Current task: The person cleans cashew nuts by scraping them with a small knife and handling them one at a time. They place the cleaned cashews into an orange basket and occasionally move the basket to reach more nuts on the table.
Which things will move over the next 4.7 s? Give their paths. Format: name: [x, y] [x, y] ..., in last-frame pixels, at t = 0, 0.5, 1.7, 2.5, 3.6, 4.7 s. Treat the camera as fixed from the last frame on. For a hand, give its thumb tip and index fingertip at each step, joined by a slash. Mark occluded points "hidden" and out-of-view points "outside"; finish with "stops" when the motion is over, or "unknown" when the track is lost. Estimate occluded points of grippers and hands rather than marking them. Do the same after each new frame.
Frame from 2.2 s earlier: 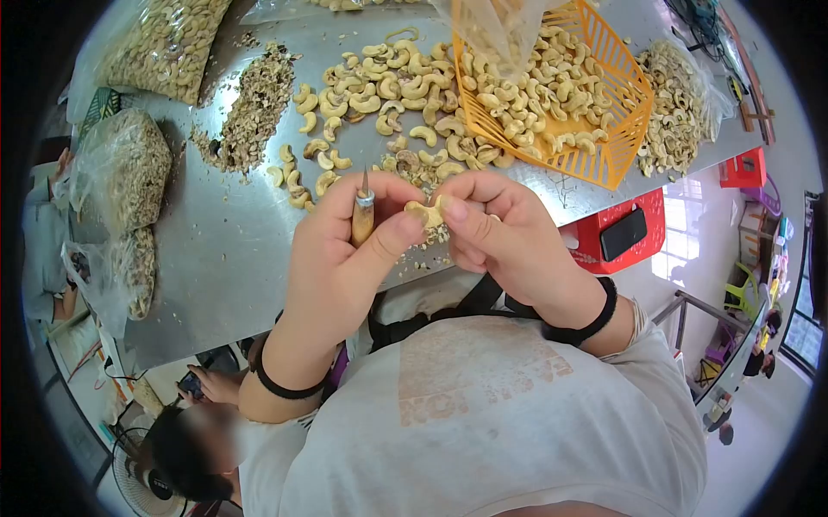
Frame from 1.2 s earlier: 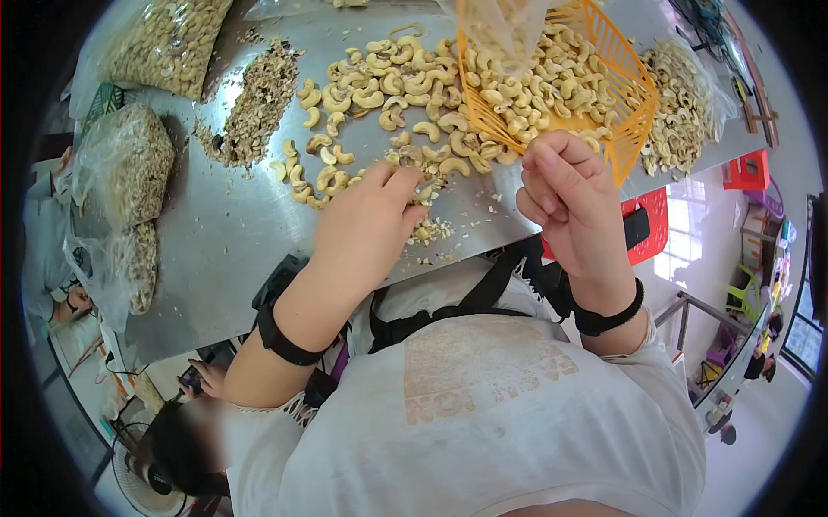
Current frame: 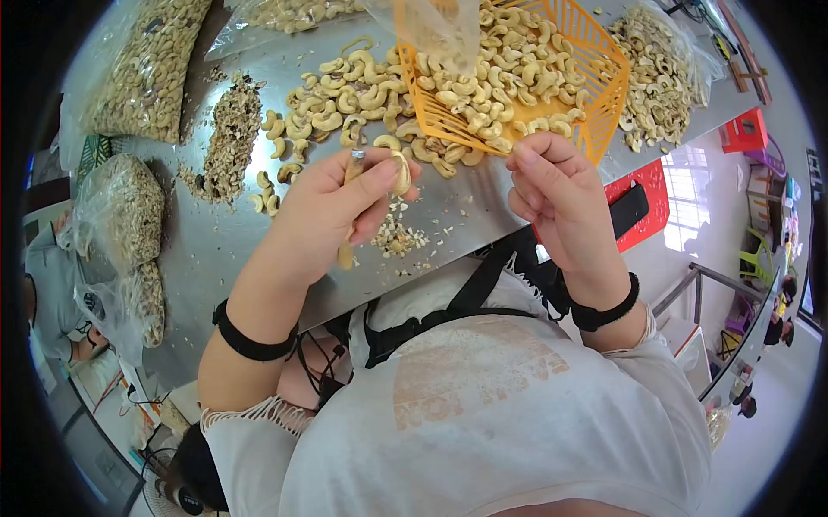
small wooden-handled knife: [354, 171] [380, 205] [403, 240] [397, 248] hidden [397, 250]
pale cashew nut: [400, 173] [423, 210] [433, 222] [440, 231] [437, 238] [435, 238]
left hand: [396, 170]/[406, 180] [403, 198]/[434, 204] [401, 254]/[416, 194] [402, 258]/[423, 197] [396, 259]/[416, 201] [402, 268]/[418, 218]
right hand: [530, 151]/[519, 158] [459, 216]/[454, 191] [443, 193]/[432, 225] [449, 199]/[427, 220] [445, 210]/[426, 228] [444, 212]/[425, 230]

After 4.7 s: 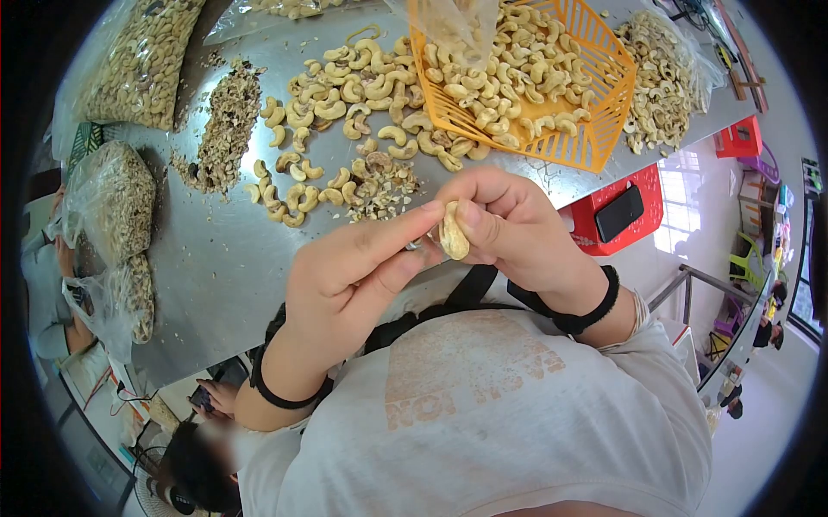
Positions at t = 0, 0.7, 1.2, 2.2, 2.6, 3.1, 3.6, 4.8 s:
small wooden-handled knife: [411, 244] [418, 254] hidden hidden hidden [306, 208] hidden hidden
pale cashew nut: [453, 233] [448, 244] [435, 225] [343, 183] [312, 178] [334, 192] [352, 194] [431, 120]
broken cashew piece: hidden [492, 221] hidden hidden [356, 201] [378, 209] [394, 211] hidden
left hand: [415, 263]/[435, 211] [416, 263]/[443, 221] [391, 260]/[417, 181] [317, 198]/[320, 157] [307, 209]/[301, 164] [313, 223]/[311, 165] [320, 225]/[330, 174] [276, 191]/[286, 144]
right hand: [464, 206]/[441, 224] [454, 221]/[431, 230] [442, 189]/[419, 215] [345, 149]/[337, 175] [302, 204]/[305, 179] [326, 211]/[339, 215] [342, 220]/[361, 224] [414, 141]/[412, 129]

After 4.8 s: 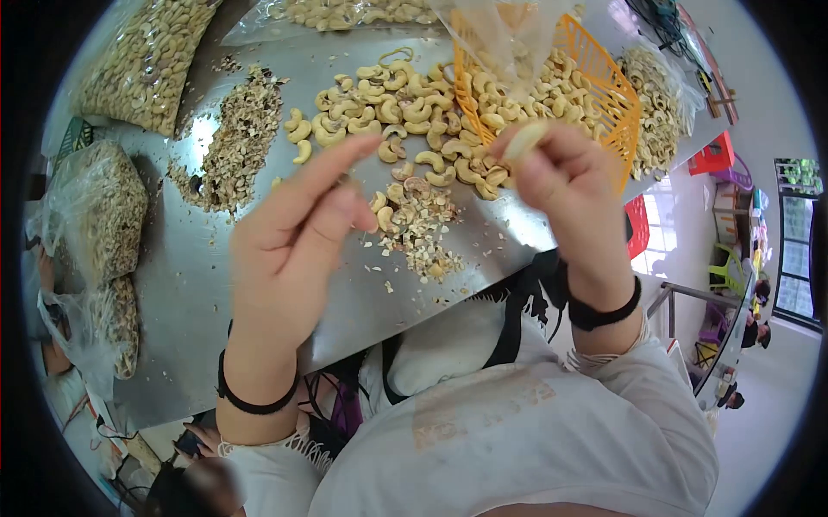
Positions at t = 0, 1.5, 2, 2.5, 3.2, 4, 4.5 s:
small wooden-handled knife: hidden hidden [352, 215] [327, 189] [375, 225] [401, 235] [416, 243]
pale cashew nut: [430, 160] [426, 191] [404, 238] [407, 239] [412, 240] [440, 246] [449, 232]
left hand: [344, 200]/[360, 147] [351, 197]/[360, 150] [384, 222]/[384, 203] [354, 188]/[353, 178] [417, 242]/[394, 208] [401, 232]/[411, 218] [419, 257]/[431, 198]
right hand: [509, 159]/[497, 149] [444, 208]/[453, 193] [482, 227]/[481, 193] [678, 108]/[691, 96] [467, 268]/[455, 227] [458, 228]/[440, 220] [467, 219]/[429, 197]

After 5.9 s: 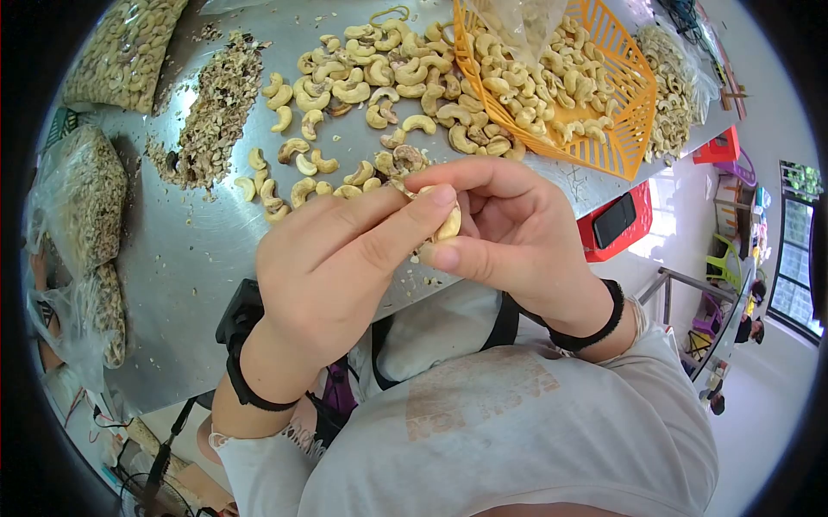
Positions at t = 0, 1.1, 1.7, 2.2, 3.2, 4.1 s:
small wooden-handled knife: hidden [405, 220] [416, 228] [410, 218] [421, 219] [393, 207]
pale cashew nut: [448, 220] [445, 202] [452, 209] [448, 210] [442, 207] [437, 186]
left hand: [394, 244]/[437, 192] [401, 229]/[432, 176] [405, 246]/[436, 187] [398, 235]/[430, 181] [393, 227]/[429, 181] [392, 225]/[410, 159]
right hand: [434, 258]/[418, 186] [434, 239]/[420, 175] [435, 243]/[434, 188] [430, 250]/[432, 190] [424, 245]/[425, 184] [460, 193]/[394, 162]

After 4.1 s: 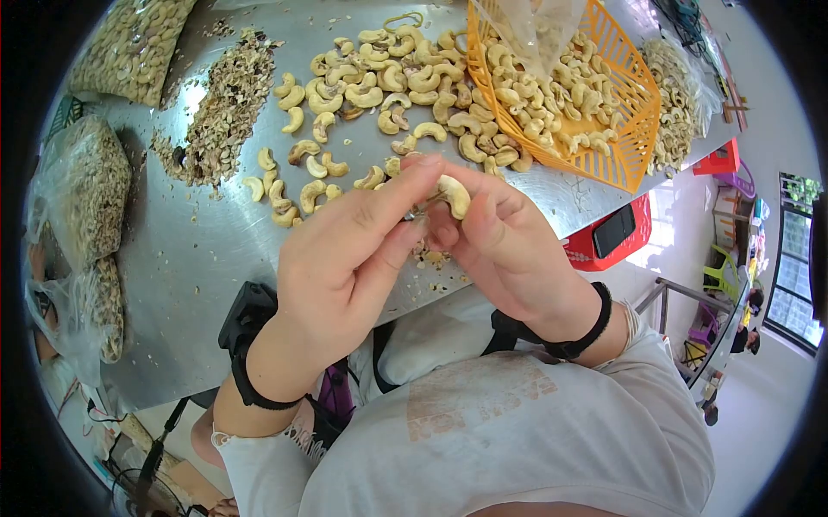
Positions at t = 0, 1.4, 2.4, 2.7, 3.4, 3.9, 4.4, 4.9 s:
small wooden-handled knife: [410, 213] [414, 233] [410, 220] [408, 216] [405, 216] [403, 217] [403, 222] [403, 227]
pale cashew nut: [454, 195] [444, 205] [440, 208] [442, 202] [438, 205] [446, 202] [448, 214] [450, 220]
left hand: [407, 231]/[429, 167] [410, 251]/[425, 162] [395, 226]/[424, 179] [406, 236]/[423, 175] [393, 229]/[422, 178] [402, 229]/[423, 168] [399, 232]/[439, 181] [404, 245]/[427, 183]
right hand: [478, 203]/[412, 170] [466, 228]/[409, 167] [441, 224]/[404, 181] [455, 221]/[416, 186] [450, 232]/[401, 176] [476, 230]/[416, 179] [479, 247]/[412, 193] [467, 258]/[413, 201]

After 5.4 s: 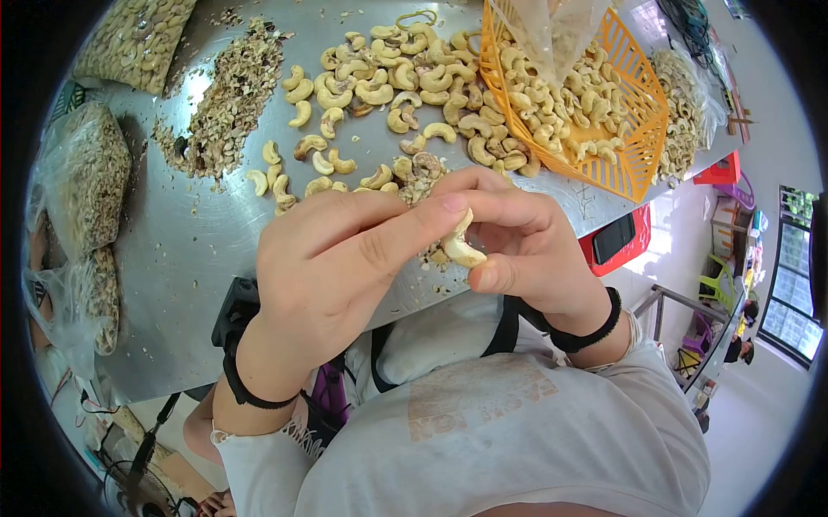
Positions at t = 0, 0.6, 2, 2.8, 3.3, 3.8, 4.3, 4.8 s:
small wooden-handled knife: [419, 237] [423, 244] [423, 243] [426, 237] [428, 234] [422, 229] [416, 224] [411, 220]
pale cashew nut: [461, 242] [462, 232] [459, 235] [452, 240] [454, 230] [449, 224] [445, 212] [446, 204]
left hand: [406, 244]/[438, 204] [416, 259]/[442, 186] [405, 263]/[441, 200] [401, 251]/[439, 207] [413, 253]/[443, 190] [397, 230]/[418, 176] [406, 238]/[434, 182] [406, 235]/[428, 182]
right hand: [469, 293]/[434, 210] [464, 279]/[448, 213] [447, 281]/[455, 213] [438, 273]/[454, 222] [440, 270]/[459, 218] [448, 273]/[436, 198] [468, 215]/[423, 221] [475, 203]/[430, 212]

